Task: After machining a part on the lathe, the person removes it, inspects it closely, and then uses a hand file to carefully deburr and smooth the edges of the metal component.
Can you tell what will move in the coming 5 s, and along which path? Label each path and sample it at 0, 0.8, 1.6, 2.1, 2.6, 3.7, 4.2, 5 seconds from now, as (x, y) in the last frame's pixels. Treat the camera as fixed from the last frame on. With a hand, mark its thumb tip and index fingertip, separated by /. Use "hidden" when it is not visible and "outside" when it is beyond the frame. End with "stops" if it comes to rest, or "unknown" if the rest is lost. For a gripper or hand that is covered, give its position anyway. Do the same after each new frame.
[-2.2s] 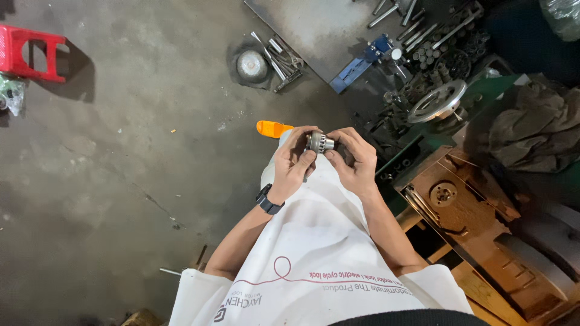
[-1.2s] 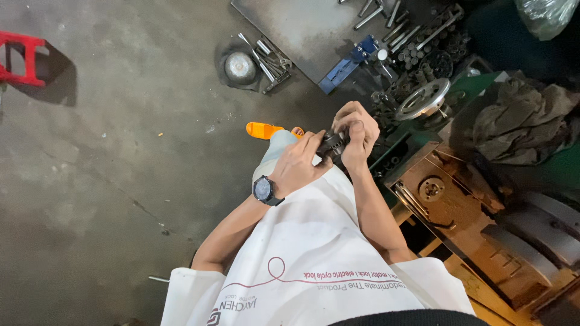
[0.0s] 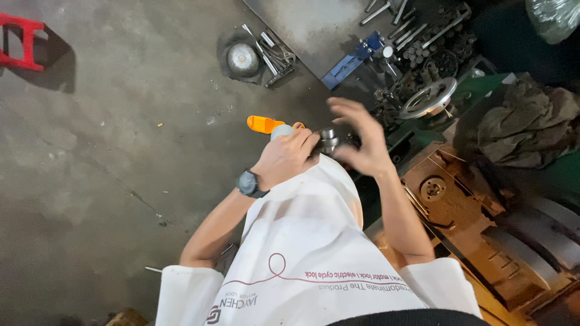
round steel gear part with shaft: (326, 141) (326, 155) (325, 129) (282, 101) (265, 93) outside outside outside
round metal fixture plate with holes: (433, 188) (433, 188) (433, 188) (433, 188) (432, 194) (475, 278) (505, 280) (508, 281)
left hand: (321, 154)/(317, 143) (313, 159)/(313, 154) (321, 156)/(310, 174) (287, 107)/(280, 105) (274, 91)/(267, 96) outside outside (572, 243)/outside
right hand: (333, 157)/(331, 115) (321, 175)/(323, 158) (317, 142)/(310, 119) (413, 169)/(420, 167) (421, 189)/(449, 202) (479, 272)/(482, 293) (498, 278)/(507, 298) (498, 276)/(520, 300)

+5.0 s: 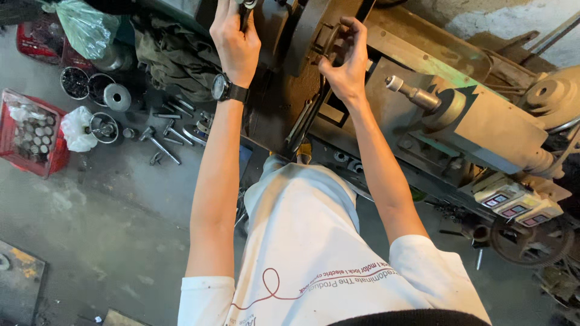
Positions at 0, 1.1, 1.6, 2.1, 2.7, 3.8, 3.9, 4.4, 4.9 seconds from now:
round steel gear part with shaft: (246, 5) (251, 1) stops
small dark nut: hidden hidden (333, 68) (326, 55) (325, 56) (328, 55) (330, 57) (324, 52) (323, 54)
right hand: (323, 62)/(343, 26) (291, 112)/(294, 103) (328, 77)/(333, 70) (325, 61)/(330, 66) (353, 60)/(331, 60) (328, 79)/(327, 71) (336, 69)/(341, 58) (326, 57)/(330, 56) (334, 54)/(327, 50)

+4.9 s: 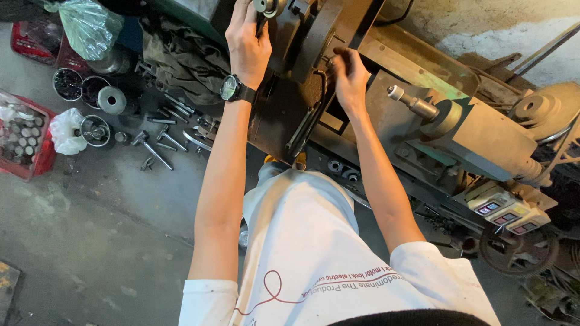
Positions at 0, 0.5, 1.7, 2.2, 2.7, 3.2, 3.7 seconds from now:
small dark nut: hidden hidden hidden (348, 59) (343, 40) (347, 39) (352, 41)
right hand: (340, 61)/(333, 58) (339, 57)/(333, 76) (277, 118)/(280, 105) (343, 66)/(350, 55) (345, 44)/(344, 48) (358, 34)/(357, 63) (373, 34)/(343, 51)

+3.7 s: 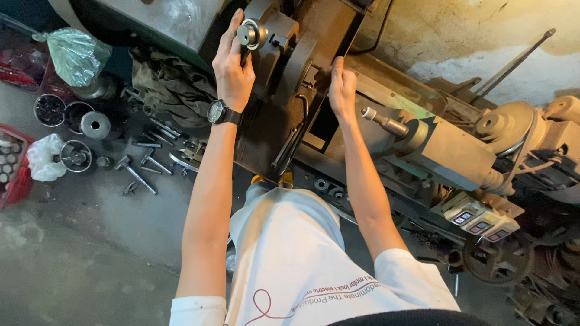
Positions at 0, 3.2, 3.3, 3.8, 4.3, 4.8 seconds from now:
round steel gear part with shaft: (250, 35) (216, 208) (207, 215) (173, 241) (171, 244) (180, 267)
green metal lathe cover: hidden hidden (265, 95) (280, 108) (262, 124) (262, 124)
left hand: (245, 52)/(244, 22) (215, 219)/(213, 223) (208, 228)/(208, 229) (177, 253)/(185, 252) (178, 255)/(184, 263) (201, 259)/(198, 263)

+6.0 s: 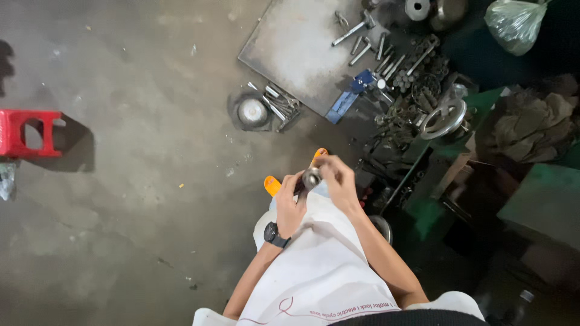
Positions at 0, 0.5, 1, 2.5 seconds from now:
round steel gear part with shaft: (311, 178) (294, 172) (283, 164) (300, 169)
left hand: (305, 186)/(306, 181) (295, 183)/(299, 193) (290, 168)/(292, 178) (303, 185)/(301, 181)
right hand: (321, 171)/(315, 164) (282, 187)/(283, 169) (274, 175)/(271, 160) (311, 147)/(303, 169)

